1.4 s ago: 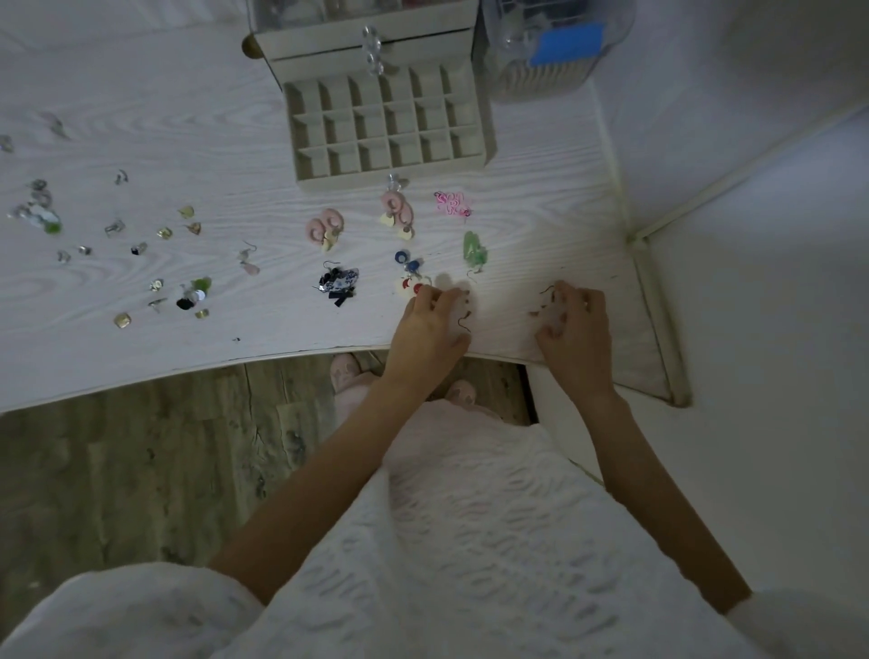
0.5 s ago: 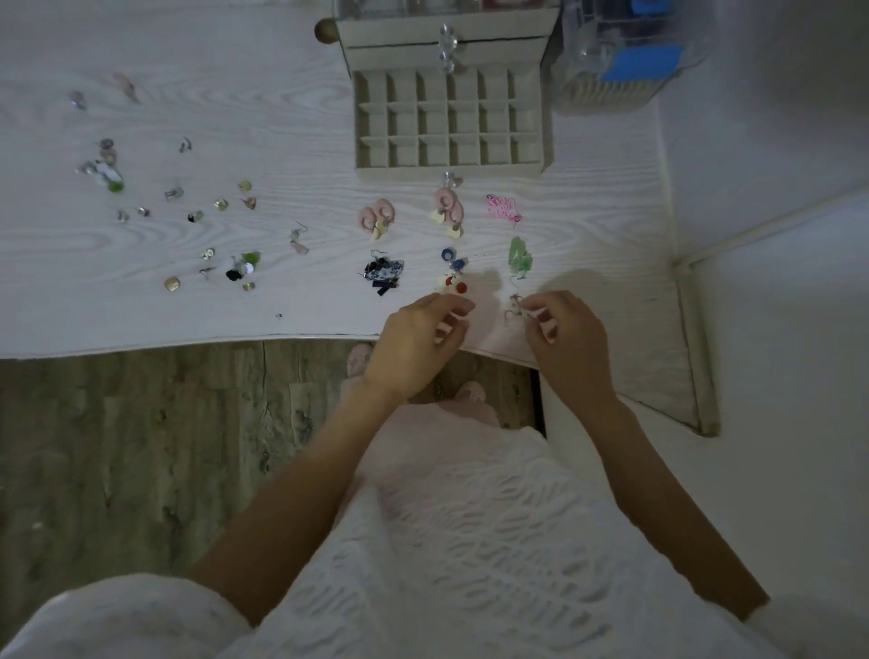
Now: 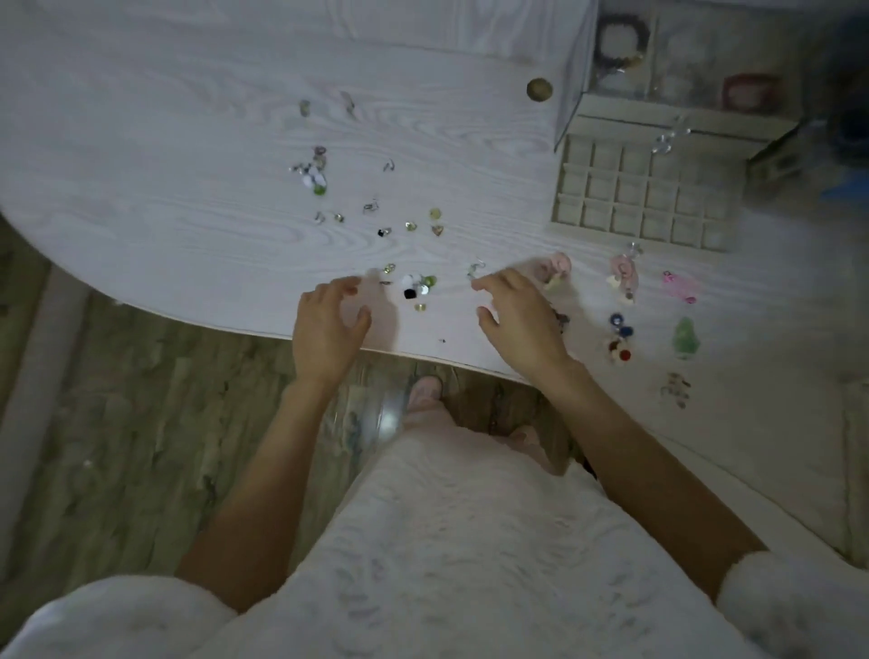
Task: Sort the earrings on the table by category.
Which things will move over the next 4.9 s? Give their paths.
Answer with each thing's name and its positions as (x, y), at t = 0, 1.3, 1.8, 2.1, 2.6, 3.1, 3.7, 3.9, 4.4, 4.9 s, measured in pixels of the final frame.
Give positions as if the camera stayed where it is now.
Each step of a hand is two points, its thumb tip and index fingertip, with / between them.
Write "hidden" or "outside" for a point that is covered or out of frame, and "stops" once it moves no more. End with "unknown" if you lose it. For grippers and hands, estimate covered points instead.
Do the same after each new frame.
pale pink drop earring: (477, 272) (455, 238) (506, 213) stops
pale pink drop earring: (348, 105) (367, 104) (486, 197) (495, 208) stops
white and green flower earring: (417, 283) (417, 283) (417, 283) (417, 283) (417, 283) (417, 283) (410, 241) (413, 242) (427, 222) (489, 271)
white and green flower earring: (315, 179) (315, 179) (315, 179) (315, 179) (315, 179) (315, 179) (315, 173) (305, 170) (284, 181) (456, 248)
black square stud earring: (410, 294) (410, 294) (410, 294) (410, 294) (410, 294) (410, 294) (395, 244) (398, 248) (388, 250) (388, 250)
left hand: (363, 309)/(356, 282) (358, 122)/(364, 121) (487, 198)/(486, 182) (481, 216)/(497, 192) (481, 194)/(498, 189) (361, 214)/(372, 195) (320, 185)/(307, 157) (315, 187)/(317, 177) (295, 177)/(290, 177) (454, 247)/(463, 240)
right hand: (485, 303)/(476, 281) (458, 242)/(454, 237) (497, 220)/(516, 206) (498, 231)/(513, 206) (502, 213)/(514, 194) (415, 295)/(424, 262) (396, 241)/(407, 237) (401, 247)/(408, 238) (417, 224)/(419, 221) (501, 266)/(503, 268)

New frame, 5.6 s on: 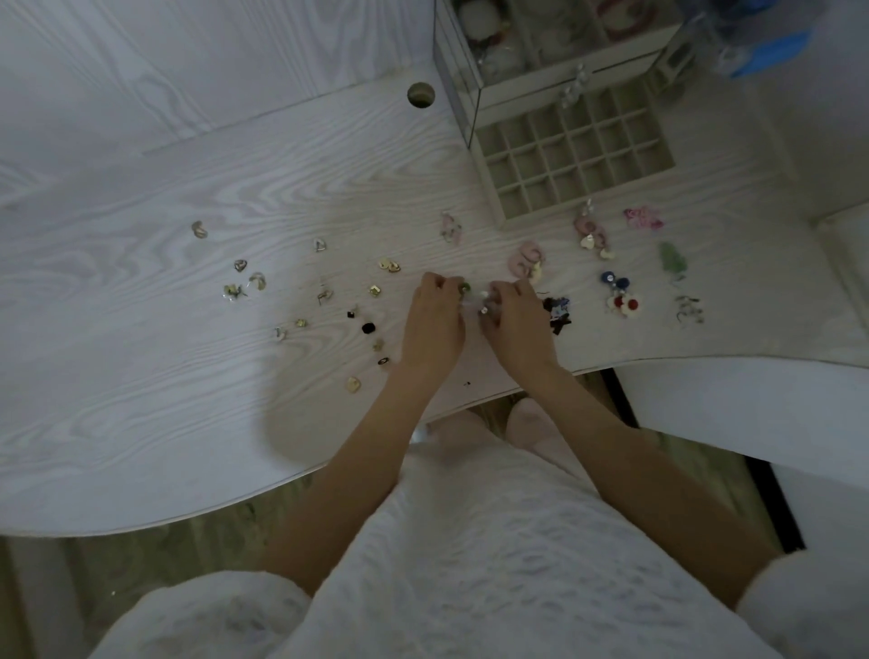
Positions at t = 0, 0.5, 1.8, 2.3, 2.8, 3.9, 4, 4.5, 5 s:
white and green flower earring: (486, 302) (473, 280) stops
gold disc earring: (384, 265) (384, 265) (417, 324) (421, 327) (499, 322) (479, 312) stops
gold disc earring: (383, 361) (383, 361) (362, 362) (362, 363) (458, 333) (474, 319) stops
black square stud earring: (368, 327) (368, 327) (368, 327) (368, 327) (368, 327) (368, 327) (368, 327) (379, 315) (389, 304)
left hand: (446, 315)/(458, 285) (443, 294)/(448, 267) (369, 354)/(365, 350) (364, 365)/(360, 360) (452, 336)/(457, 333) (465, 325)/(466, 312) (452, 325)/(454, 312) (345, 322)/(339, 301) (309, 323)/(312, 316)
right hand: (489, 309)/(494, 287) (483, 289)/(472, 254) (419, 324)/(421, 324) (428, 332)/(426, 328) (504, 323)/(505, 324) (492, 317)/(479, 296) (496, 316)/(480, 295) (369, 323)/(365, 311) (394, 304)/(389, 302)

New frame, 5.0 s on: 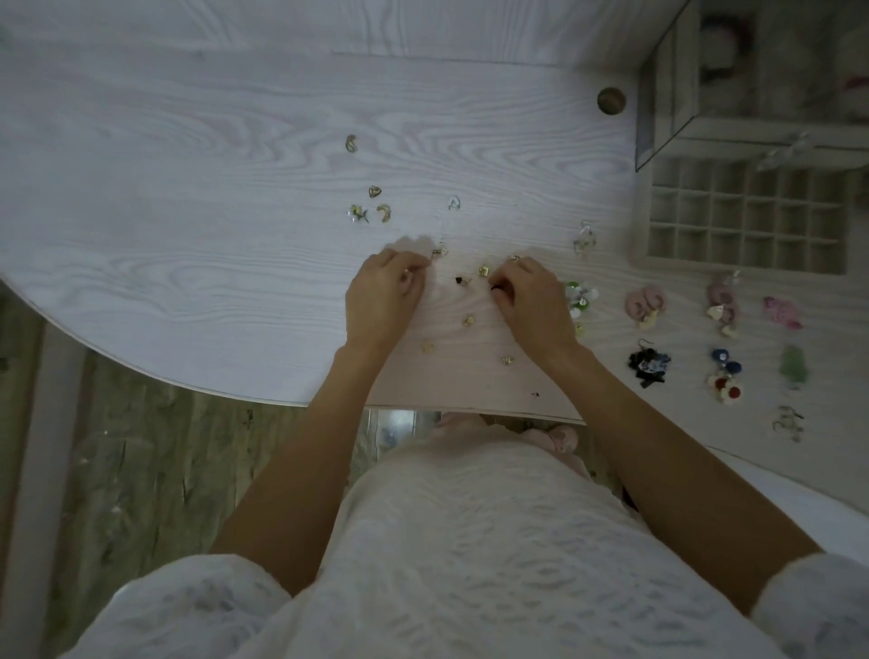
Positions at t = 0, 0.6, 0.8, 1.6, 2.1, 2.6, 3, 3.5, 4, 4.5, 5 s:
black square stud earring: (494, 287) (517, 327) (517, 337) (600, 390) (600, 388) (588, 377) stops
gold square stud earring: (428, 347) (428, 347) (428, 347) (500, 367) (584, 363) (583, 375) stops
small gold stud earring: (468, 321) (468, 321) (468, 321) (468, 321) (468, 321) (468, 321) (468, 321) (469, 311) (428, 297) (417, 295) (417, 295)
small gold stud earring: (506, 360) (506, 360) (506, 360) (506, 360) (506, 360) (506, 360) (506, 360) (489, 314) (492, 289) (496, 292) (495, 296)
left hand: (417, 272)/(421, 266) (435, 346)/(423, 318) (430, 360)/(435, 332) (490, 364)/(491, 357) (553, 366)/(576, 354) (567, 379)/(578, 365) (479, 348)/(485, 341) (470, 325)/(469, 312) (423, 306)/(427, 299) (386, 283)/(380, 262) (386, 278)/(385, 261)
right hand: (500, 289)/(495, 285) (521, 327)/(518, 322) (523, 338)/(519, 335) (603, 392)/(603, 390) (597, 392)/(603, 375) (586, 382)/(590, 360) (554, 370)/(549, 347) (489, 317)/(489, 315) (500, 292)/(493, 286) (503, 292)/(513, 259) (464, 205)/(442, 193)

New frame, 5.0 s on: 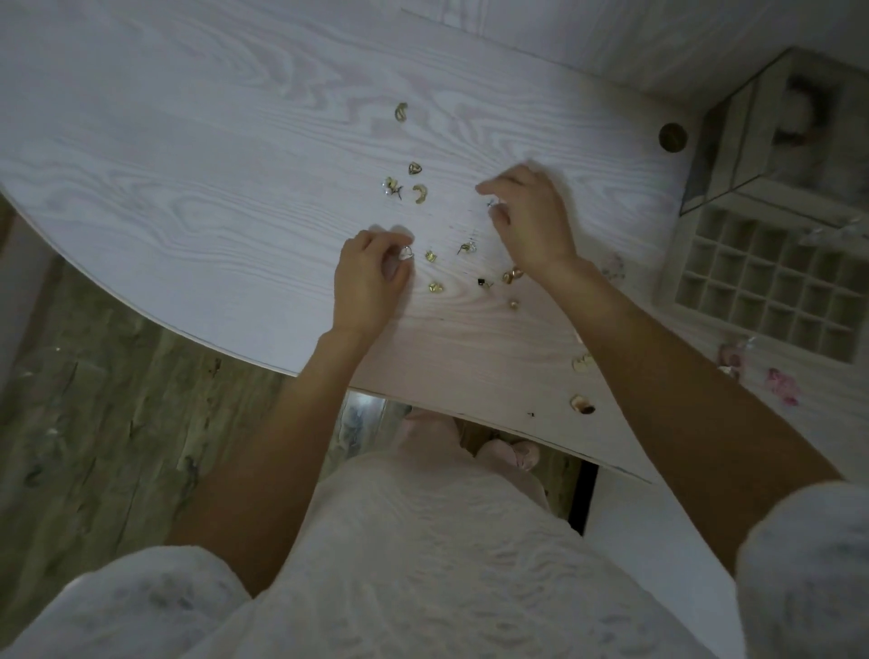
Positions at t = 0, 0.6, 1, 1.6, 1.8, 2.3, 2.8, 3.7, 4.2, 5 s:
small silver earring: (406, 253) (404, 261) (501, 367) (515, 353) (512, 363) (529, 363) stops
small silver earring: (492, 202) (502, 246) (603, 397) (548, 386) (546, 382) (535, 366) stops
gold and pearl earring: (390, 186) (390, 186) (390, 186) (390, 186) (390, 186) (390, 186) (390, 186) (385, 179) (372, 188) (582, 432)
gold and pearl earring: (396, 190) (396, 190) (396, 190) (396, 190) (396, 190) (396, 190) (396, 190) (396, 190) (415, 189) (642, 454)
left hand: (406, 262)/(409, 244) (403, 262)/(402, 261) (495, 368)/(502, 365) (513, 363)/(517, 344) (502, 368)/(508, 353) (522, 361)/(525, 355) (390, 241)/(397, 241) (381, 189)/(385, 175) (374, 195)/(378, 183) (583, 434)/(589, 432)
right hand: (505, 206)/(485, 188) (506, 243)/(506, 246) (611, 403)/(610, 402) (558, 398)/(567, 389) (548, 396)/(560, 384) (533, 367)/(544, 361) (510, 309)/(510, 301) (425, 167)/(417, 149) (417, 188)/(421, 187) (645, 459)/(645, 456)

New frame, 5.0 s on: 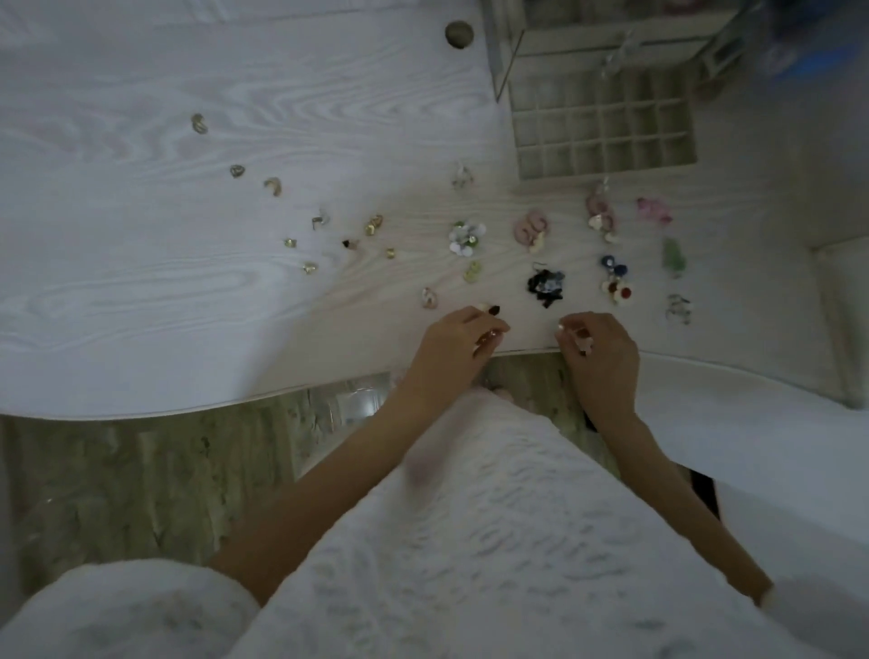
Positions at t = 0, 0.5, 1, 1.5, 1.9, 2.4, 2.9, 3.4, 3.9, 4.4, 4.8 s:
gold and pearl earring: (494, 333) (537, 334) (544, 331) hidden hidden hidden hidden hidden hidden hidden hidden
gold crescent earring: (273, 186) (273, 186) (273, 186) (273, 186) (273, 186) (303, 201) (310, 189) (478, 289) (603, 325) stops
gold crescent earring: (198, 124) (198, 124) (198, 124) (198, 124) (198, 124) (198, 124) (220, 137) (398, 265) (590, 317) stops
left hand: (496, 335)/(502, 331) (532, 343)/(526, 325) (530, 339)/(529, 328) (299, 298)/(302, 285) (315, 269)/(298, 236) (227, 205)/(225, 190) (226, 143)/(223, 132) (403, 272)/(397, 259) (592, 322)/(591, 307) (586, 326)/(596, 308) (573, 320)/(592, 299)
right hand: (564, 330)/(564, 328) (572, 330)/(565, 308) (561, 333)/(554, 306) (426, 278)/(410, 275) (314, 197)/(292, 180) (300, 198)/(305, 195) (301, 189)/(302, 183) (463, 293)/(474, 279) (600, 333)/(607, 319) (606, 337)/(612, 321) (614, 333)/(609, 311)

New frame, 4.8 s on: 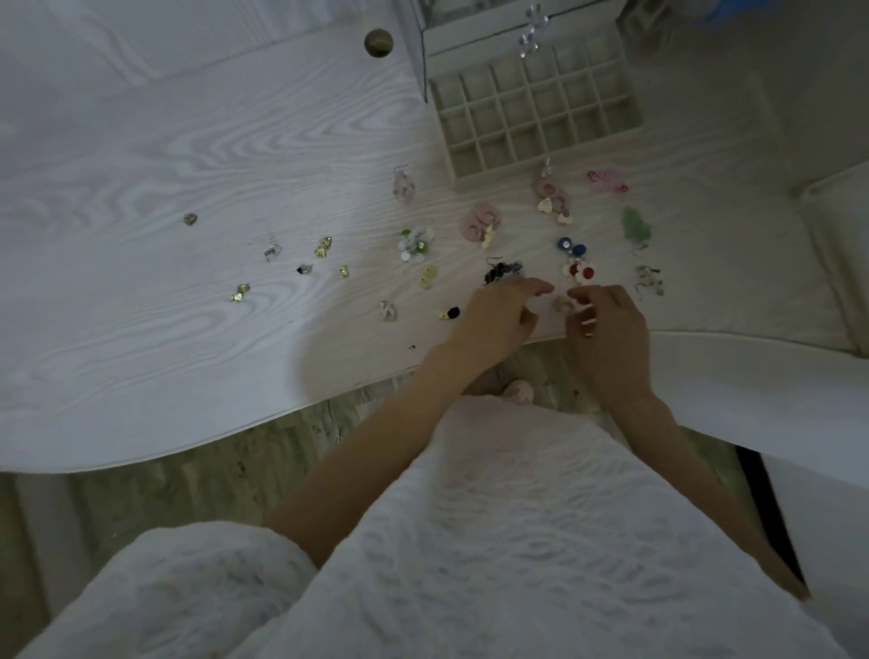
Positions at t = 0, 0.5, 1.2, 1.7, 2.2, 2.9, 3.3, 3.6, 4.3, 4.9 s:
silver and gold stud earring: (272, 251) (272, 251) (286, 278) (287, 289) (288, 303) (383, 338) (380, 339) (381, 346) (384, 345) (395, 341)
gold stud earring: (320, 251) (320, 251) (320, 251) (320, 251) (318, 250) (440, 316) (399, 334) (397, 340) (395, 338) (405, 342)
left hand: (529, 309)/(547, 284) (280, 290)/(266, 266) (279, 282)/(283, 279) (279, 296)/(284, 292) (283, 312)/(286, 308) (377, 339)/(380, 340) (377, 349)/(378, 341) (379, 350)/(378, 342) (384, 348)/(384, 336) (370, 344)/(373, 326)
right hand: (576, 316)/(569, 294) (370, 273)/(354, 259) (335, 259)/(325, 238) (326, 243)/(315, 230) (322, 249)/(327, 248) (447, 318)/(444, 320) (405, 333)/(407, 331) (404, 338)/(405, 336) (399, 337)/(402, 331) (405, 324)/(402, 309)

